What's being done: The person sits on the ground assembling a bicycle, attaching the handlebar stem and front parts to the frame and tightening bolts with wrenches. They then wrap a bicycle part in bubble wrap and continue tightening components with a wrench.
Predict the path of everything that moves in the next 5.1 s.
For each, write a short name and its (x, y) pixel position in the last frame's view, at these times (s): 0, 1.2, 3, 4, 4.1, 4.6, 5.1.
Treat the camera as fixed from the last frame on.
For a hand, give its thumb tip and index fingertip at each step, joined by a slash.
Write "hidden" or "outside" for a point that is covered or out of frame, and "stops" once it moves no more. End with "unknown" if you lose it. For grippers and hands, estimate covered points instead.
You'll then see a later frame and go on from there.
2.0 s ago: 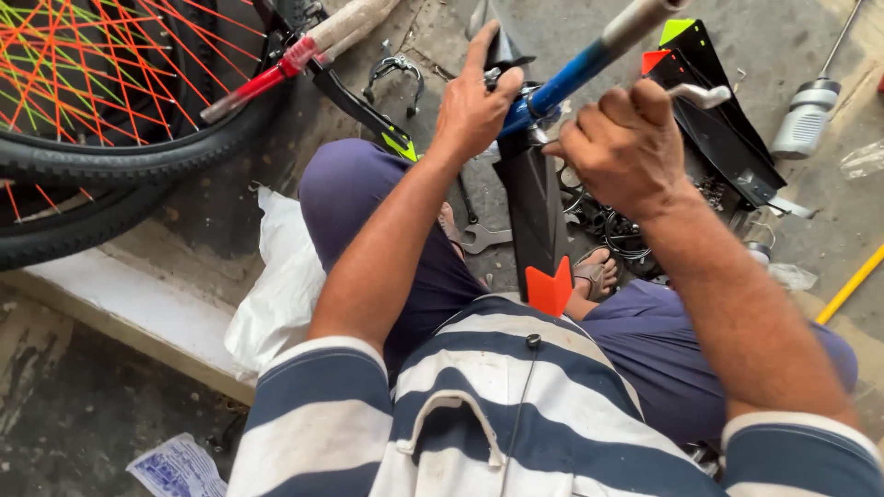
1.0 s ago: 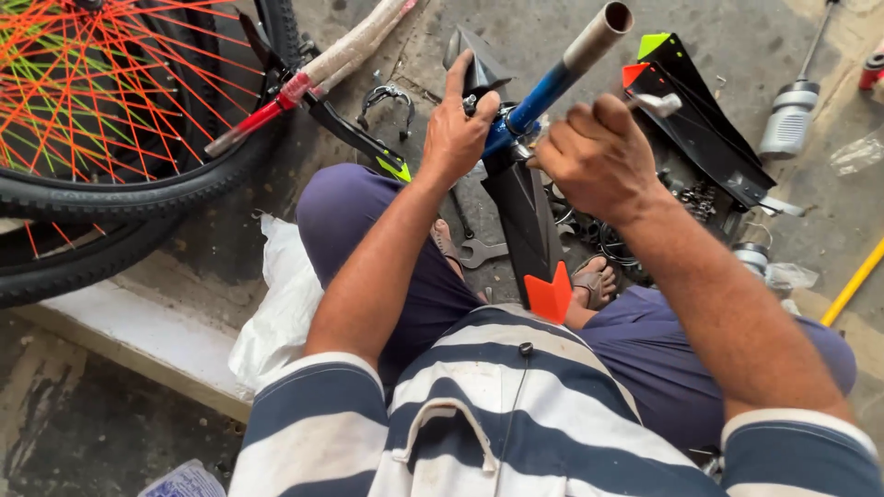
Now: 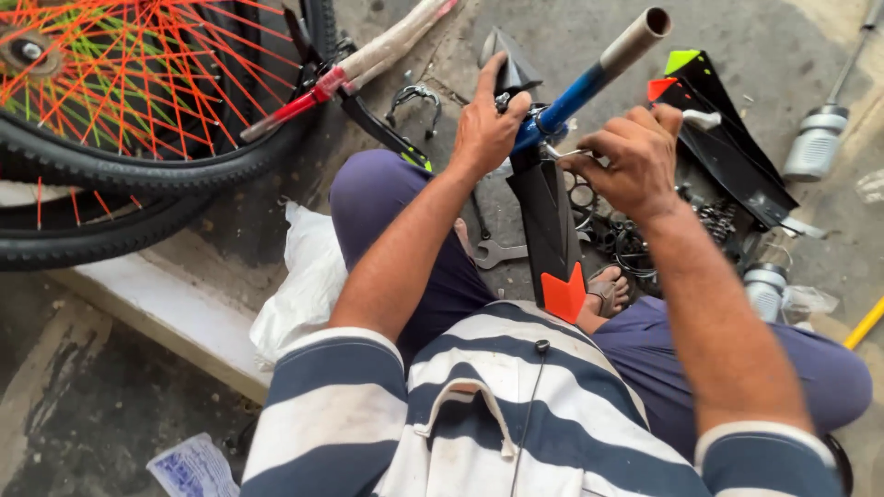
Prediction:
blue bicycle fork with black mudguard: (536, 128) (340, 34) (236, 29) stops
small cranked socket wrench: (628, 138) (664, 241) (561, 274) stops
bubble-wrapped bicycle saddle: hidden hidden (790, 397) (779, 391) (782, 402) (797, 418) outside
left hand: (525, 95)/(497, 49) outside (394, 62)/(397, 47) (453, 144)/(438, 130) (456, 143)/(441, 130) (476, 150)/(463, 134) (725, 247)/(728, 188)
right hand: (554, 162)/(583, 150) (650, 227)/(653, 226) (799, 442)/(820, 449) (713, 363)/(749, 352) (714, 375)/(740, 368) (755, 403)/(811, 423) outside

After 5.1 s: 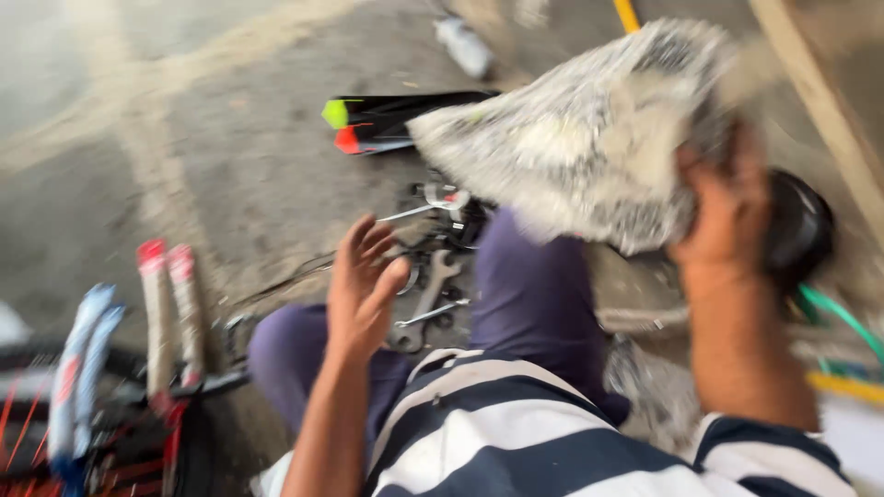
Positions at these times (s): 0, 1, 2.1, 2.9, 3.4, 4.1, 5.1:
bubble-wrapped bicycle saddle: (587, 145) (207, 395) (185, 405) (206, 407) (211, 394) (226, 394) (232, 367)
left hand: (391, 268)/(364, 222) (247, 398)/(195, 369) (231, 418)/(207, 413) (249, 421)/(219, 421) (262, 424)/(212, 423) (264, 405)/(195, 409) (242, 431)/(176, 420)
right hand: (670, 173)/(698, 131) (265, 348)/(260, 335) (261, 401)/(243, 394) (268, 402)/(264, 372) (302, 403)/(275, 367) (334, 376)/(295, 343) (576, 245)/(580, 240)

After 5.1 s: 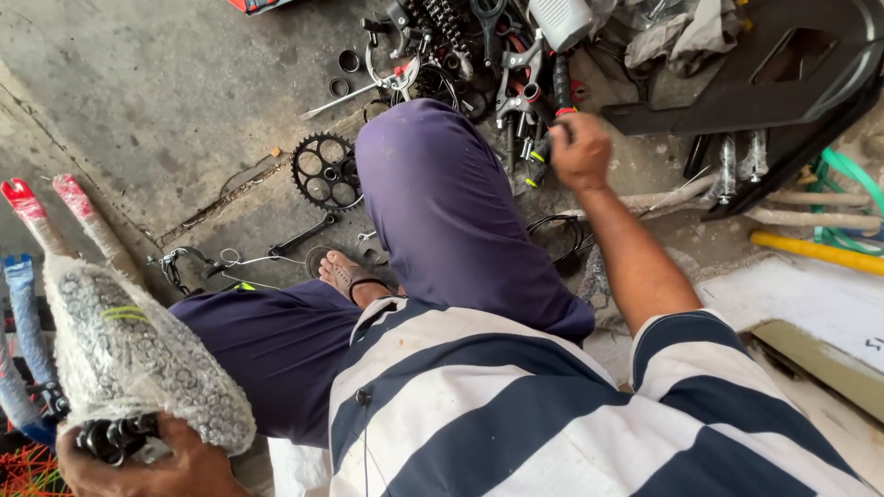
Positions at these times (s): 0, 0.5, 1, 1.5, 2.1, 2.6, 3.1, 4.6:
bubble-wrapped bicycle saddle: (135, 359) (141, 350) (157, 345) (160, 353) (135, 403) (156, 404) (82, 479) (124, 378)
black seat post tube: hidden hidden (535, 134) (548, 14) outside (35, 490) (15, 440) hidden
left hand: (172, 419)/(75, 441) (177, 416)/(100, 427) (186, 387)/(110, 406) (191, 368)/(122, 388) (176, 387)/(97, 401) (185, 379)/(108, 391) outside (85, 428)/(18, 436)
right hand: (550, 128)/(555, 120) (511, 138)/(514, 118) (536, 141)/(544, 129) outside outside outside (62, 454)/(26, 439) unknown

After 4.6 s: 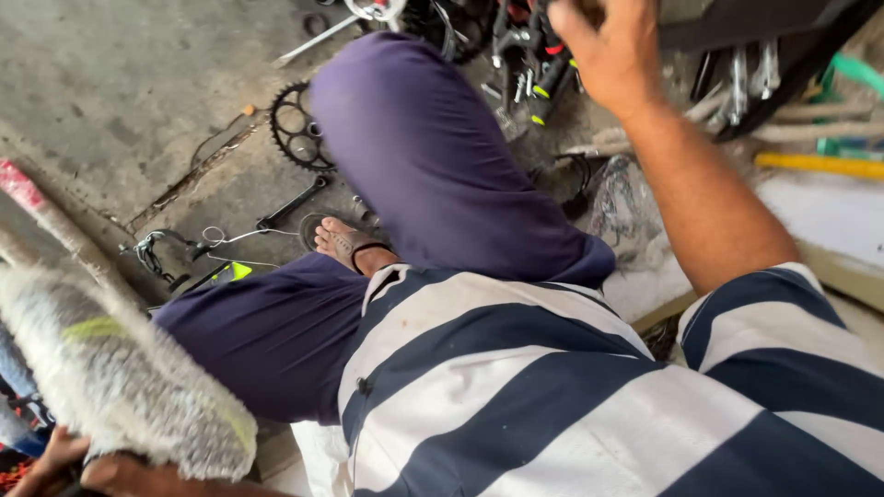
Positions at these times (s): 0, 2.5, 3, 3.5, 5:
bubble-wrapped bicycle saddle: (131, 380) hidden hidden outside (171, 452)
large cranked socket wrench: hidden outside (501, 410) outside (236, 298)
left hand: (99, 440)/(21, 459) outside (511, 391)/(510, 392) outside (192, 421)/(26, 463)

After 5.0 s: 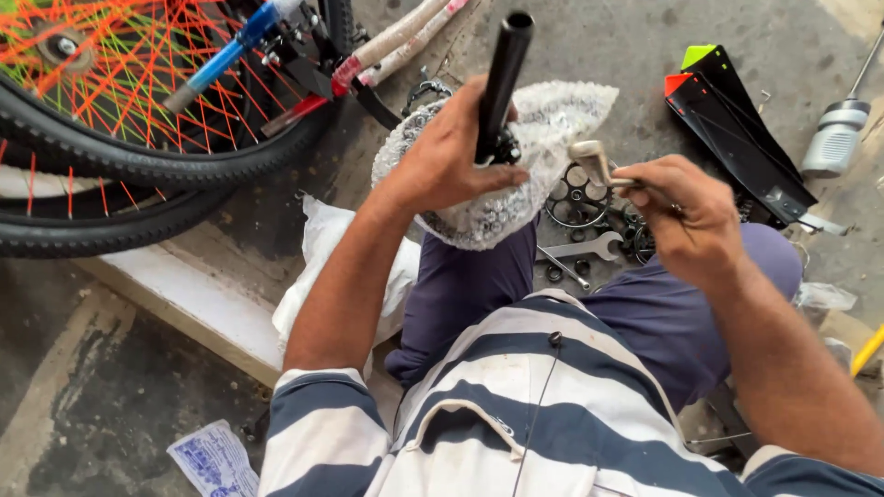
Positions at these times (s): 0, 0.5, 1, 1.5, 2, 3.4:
black seat post tube: (501, 86) (486, 74) (497, 82) (512, 97) (497, 100) (517, 98)
large cranked socket wrench: (649, 191) (663, 76) (639, 121) (576, 164) (628, 119) (580, 170)
left hand: (523, 176)/(507, 80) (499, 178)/(500, 92) (504, 164)/(496, 108) (502, 169)/(496, 105) (498, 168)/(492, 111) (509, 164)/(500, 99)
right hand: (635, 198)/(625, 179) (593, 134)/(608, 131) (572, 160)/(595, 145) (518, 152)/(532, 140) (550, 151)/(570, 144) (545, 171)/(562, 161)

